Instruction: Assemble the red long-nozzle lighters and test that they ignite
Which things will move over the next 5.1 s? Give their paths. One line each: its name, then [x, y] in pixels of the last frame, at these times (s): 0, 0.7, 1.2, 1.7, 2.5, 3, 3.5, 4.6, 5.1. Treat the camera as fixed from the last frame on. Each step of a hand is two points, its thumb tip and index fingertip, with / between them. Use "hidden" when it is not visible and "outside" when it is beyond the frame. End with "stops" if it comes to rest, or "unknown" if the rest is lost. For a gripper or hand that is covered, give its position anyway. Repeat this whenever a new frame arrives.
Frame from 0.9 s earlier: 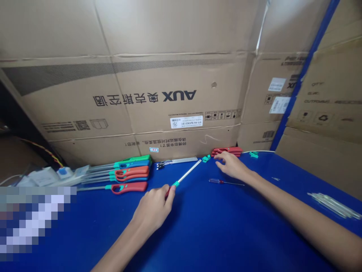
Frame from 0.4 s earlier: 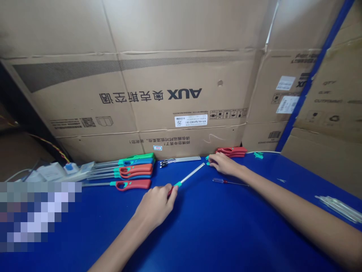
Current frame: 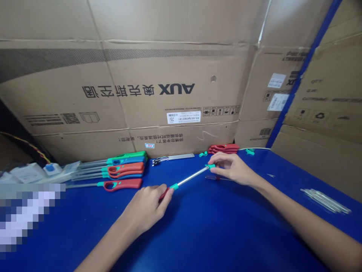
small teal plastic piece: [212, 166] [213, 175] [215, 178] [217, 176] [217, 175] [217, 181] [218, 176] [218, 176] [221, 177]
left hand: [172, 189]/[163, 203] [173, 193]/[162, 205] [170, 195]/[156, 206] [171, 195]/[159, 206] [172, 194]/[160, 206] [172, 195]/[161, 207] [174, 194]/[160, 207] [168, 192]/[156, 205] [168, 194]/[157, 206]
right hand: [210, 170]/[209, 167] [213, 180]/[211, 176] [215, 183]/[212, 179] [214, 182]/[210, 176] [213, 180]/[212, 173] [212, 177]/[212, 173] [213, 184]/[216, 176] [214, 181]/[214, 178] [212, 180]/[221, 188]

